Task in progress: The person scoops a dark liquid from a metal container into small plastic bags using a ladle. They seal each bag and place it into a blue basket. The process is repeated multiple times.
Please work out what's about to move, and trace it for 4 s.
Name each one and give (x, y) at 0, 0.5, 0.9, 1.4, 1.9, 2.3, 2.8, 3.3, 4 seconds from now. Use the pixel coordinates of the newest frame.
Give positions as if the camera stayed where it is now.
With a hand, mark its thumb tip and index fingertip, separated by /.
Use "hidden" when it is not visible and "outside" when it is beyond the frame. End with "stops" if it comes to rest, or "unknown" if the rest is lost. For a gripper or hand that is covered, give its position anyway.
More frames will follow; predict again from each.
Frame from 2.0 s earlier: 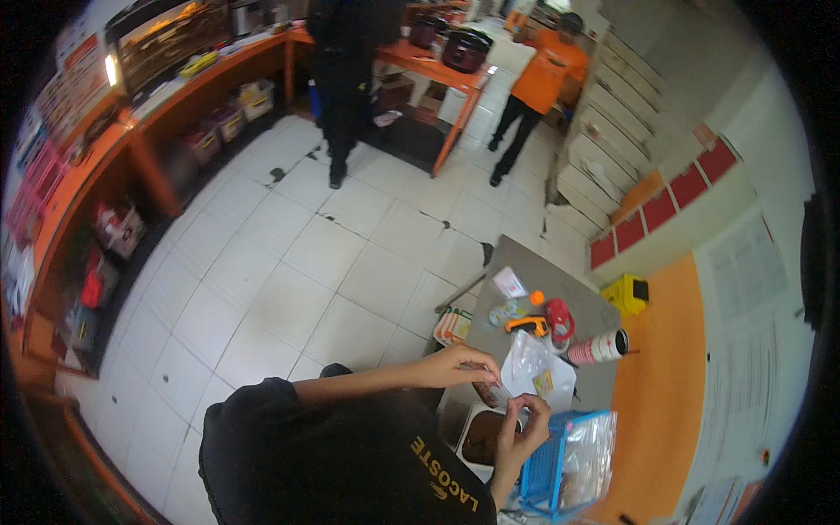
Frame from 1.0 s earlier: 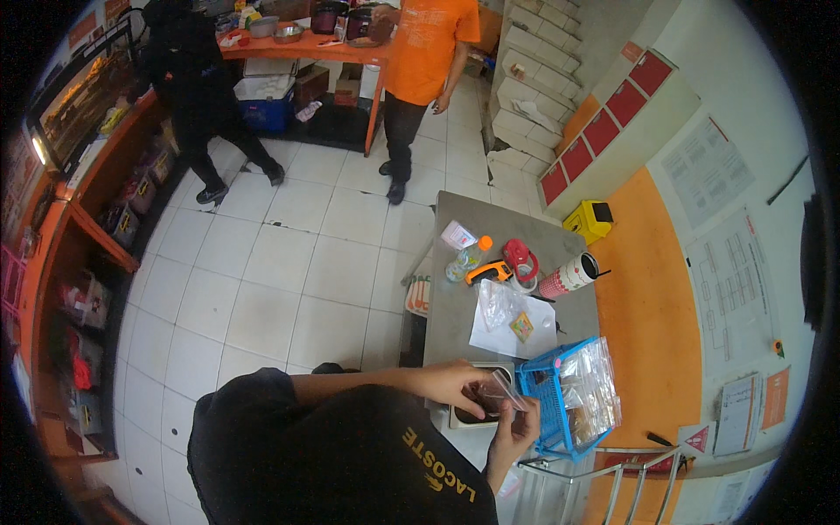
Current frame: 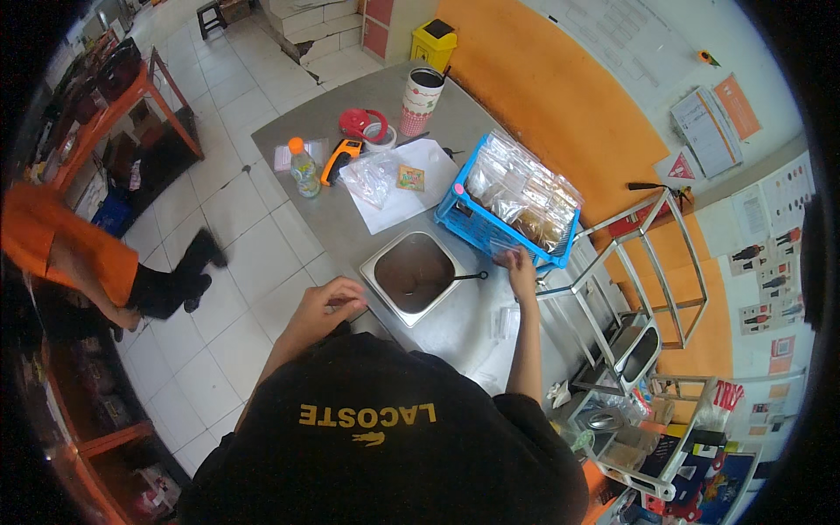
small clear zip bag: (504, 252) (464, 219) (460, 214) stops
small clear zip bag: hidden hidden hidden hidden hidden hidden (389, 269) (362, 263) (372, 264)
left hand: (359, 305)/(361, 293) (348, 311)/(350, 302) (355, 315)/(356, 304) (364, 328)/(374, 322) (395, 319)/(401, 313) (405, 305)/(410, 301) (373, 289)/(378, 275) (350, 281)/(352, 269) (361, 278)/(353, 271)
right hand: (506, 252)/(509, 248) (472, 213)/(470, 213) (468, 206)/(468, 204) (500, 291)/(503, 282) (520, 310)/(528, 312) (530, 257)/(536, 256) (390, 273)/(399, 266) (372, 264)/(390, 260) (380, 266)/(388, 266)

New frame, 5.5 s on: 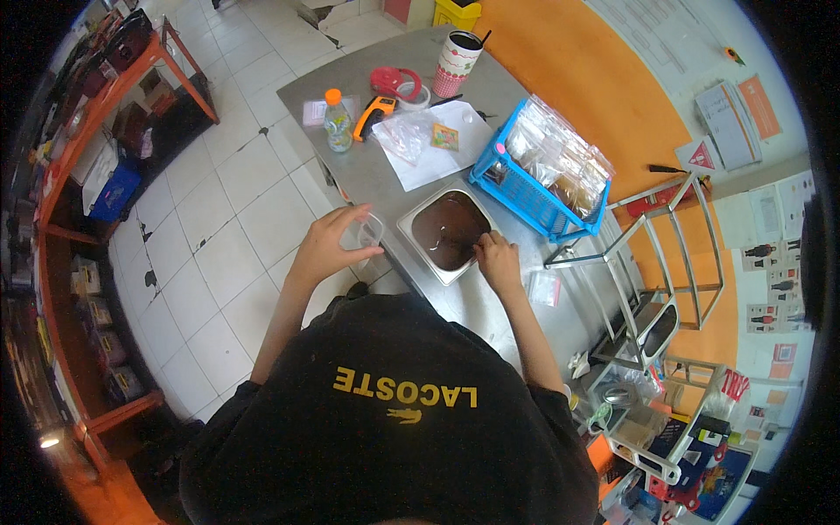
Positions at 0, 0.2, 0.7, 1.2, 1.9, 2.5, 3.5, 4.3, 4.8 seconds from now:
black ladle: (465, 252) (468, 255) (493, 245) (524, 219) (513, 226) (480, 255) hidden hidden hidden
small clear zip bag: (362, 235) (363, 229) (403, 205) (455, 210) (457, 215) (427, 200) (357, 225) (385, 187) (430, 222)
left hand: (378, 252)/(369, 207) (378, 246)/(369, 203) (412, 226)/(411, 184) (460, 235)/(461, 193) (464, 241)/(471, 190) (428, 218)/(433, 206) (340, 235)/(330, 189) (293, 221)/(266, 176) (346, 205)/(341, 199)
right hand: (474, 248)/(482, 243) (474, 253)/(479, 251) (511, 257)/(514, 256) (560, 249)/(564, 245) (548, 251)/(550, 246) (499, 271)/(504, 263) (366, 222)/(378, 215) (369, 216)/(373, 157) (437, 217)/(433, 211)

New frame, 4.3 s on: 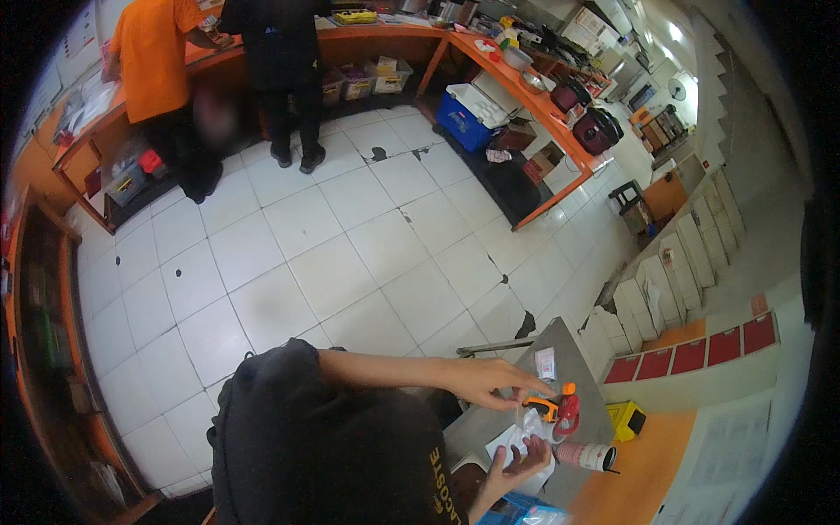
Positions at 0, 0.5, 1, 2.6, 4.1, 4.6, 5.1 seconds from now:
small clear zip bag: (522, 455) (484, 480) outside hidden hidden hidden hidden
left hand: (514, 408)/(552, 392) (481, 406)/(485, 400) (399, 447)/(412, 440) (458, 453)/(457, 455) (478, 430)/(480, 427) (466, 434)/(473, 429) (468, 429)/(468, 418)
right hand: (501, 448)/(542, 443) (489, 485)/(491, 480) outside outside (473, 430)/(478, 429) (464, 432)/(463, 430) (468, 431)/(466, 432)

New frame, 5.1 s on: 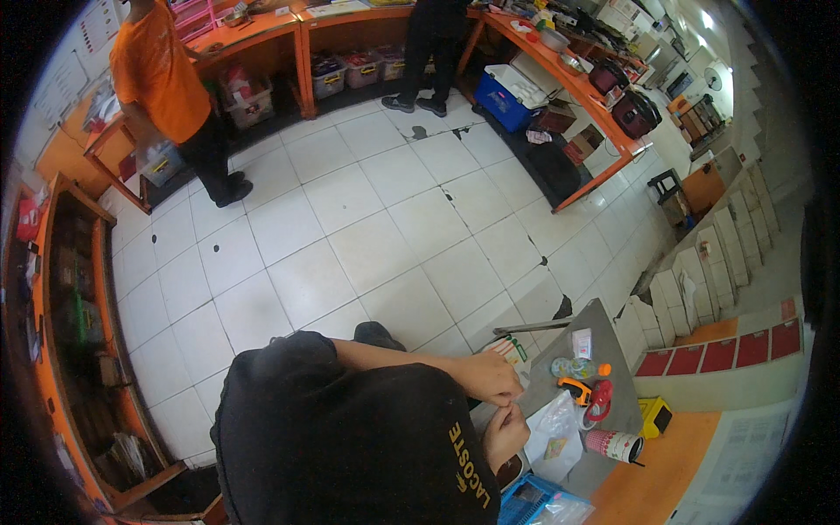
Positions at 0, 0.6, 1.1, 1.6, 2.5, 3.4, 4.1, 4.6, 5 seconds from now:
small clear zip bag: (511, 404) (513, 394) (519, 389) (526, 381) (513, 383) (515, 367) (518, 370) (525, 357) (535, 359)
left hand: (504, 403)/(504, 392) (501, 400)/(505, 391) (505, 396)/(505, 387) (513, 389)/(505, 382) (502, 393)/(491, 387) (505, 368)/(504, 364) (506, 385)/(500, 376) (522, 362)/(531, 333) (533, 355)/(539, 329)
right hand: (503, 405)/(501, 407) (510, 398)/(506, 395) (511, 394)/(509, 393) (520, 389)/(516, 394) (511, 386)/(509, 390) (505, 369)/(508, 366) (519, 380)/(528, 370) (529, 380)/(535, 369) (537, 379)/(548, 370)

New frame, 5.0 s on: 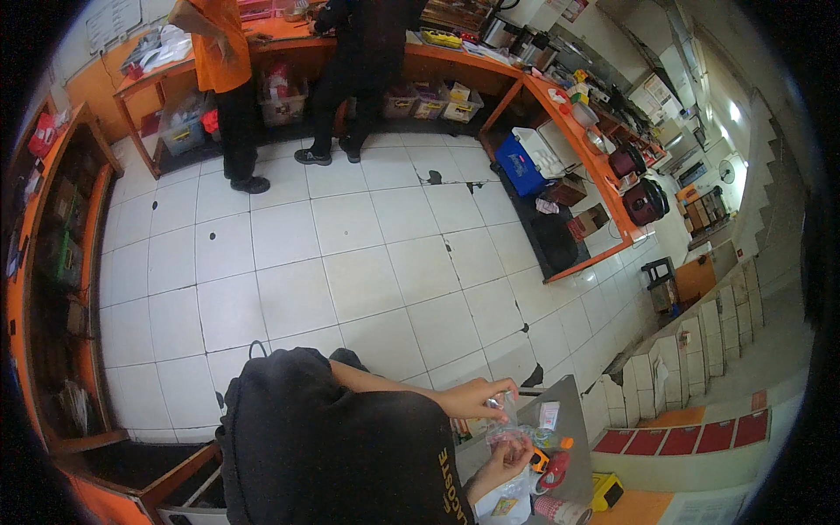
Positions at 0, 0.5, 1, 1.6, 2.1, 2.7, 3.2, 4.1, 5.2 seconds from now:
black ladle: hidden hidden outside outside (415, 515) (415, 517) outside outside hidden
small clear zip bag: (507, 423) (502, 424) (487, 462) (473, 459) (490, 473) (500, 479) (493, 503) outside outside
left hand: (506, 419)/(516, 396) (503, 422)/(522, 390) (469, 459)/(508, 456) (461, 467)/(484, 466) (474, 479)/(504, 481) (482, 485)/(511, 487) (475, 509)/(506, 512) outside (481, 519)/(484, 519)
right hand: (504, 441)/(516, 435) (492, 443)/(511, 434) (474, 459)/(500, 458) outside (404, 514)/(407, 517) (402, 519)/(406, 520) outside outside outside

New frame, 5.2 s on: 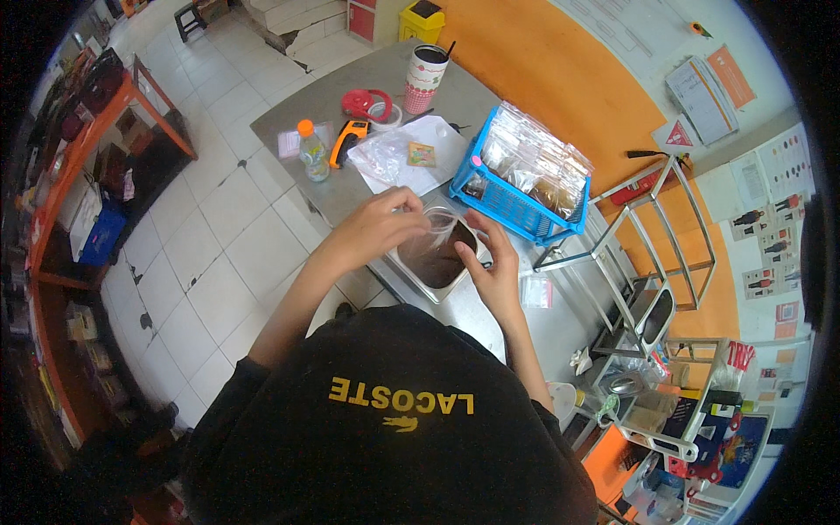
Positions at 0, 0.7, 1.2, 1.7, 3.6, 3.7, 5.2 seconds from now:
small clear zip bag: (432, 236) (420, 243) (421, 239) (475, 231) hidden hidden hidden
crumpled white tissue: (580, 360) (580, 360) (580, 360) (580, 360) (566, 363) (566, 362) (551, 347)
left hand: (419, 235)/(420, 228) (419, 237)/(427, 194) (402, 225)/(408, 186) (418, 252)/(423, 216) (460, 300)/(469, 293) (460, 305)/(468, 298) (436, 311)/(437, 306)
right hand: (459, 246)/(470, 217) (445, 256)/(450, 250) (459, 258)/(465, 250) (483, 218)/(474, 217) (577, 355)/(579, 359) (576, 356)/(578, 360) (541, 271)/(534, 271)

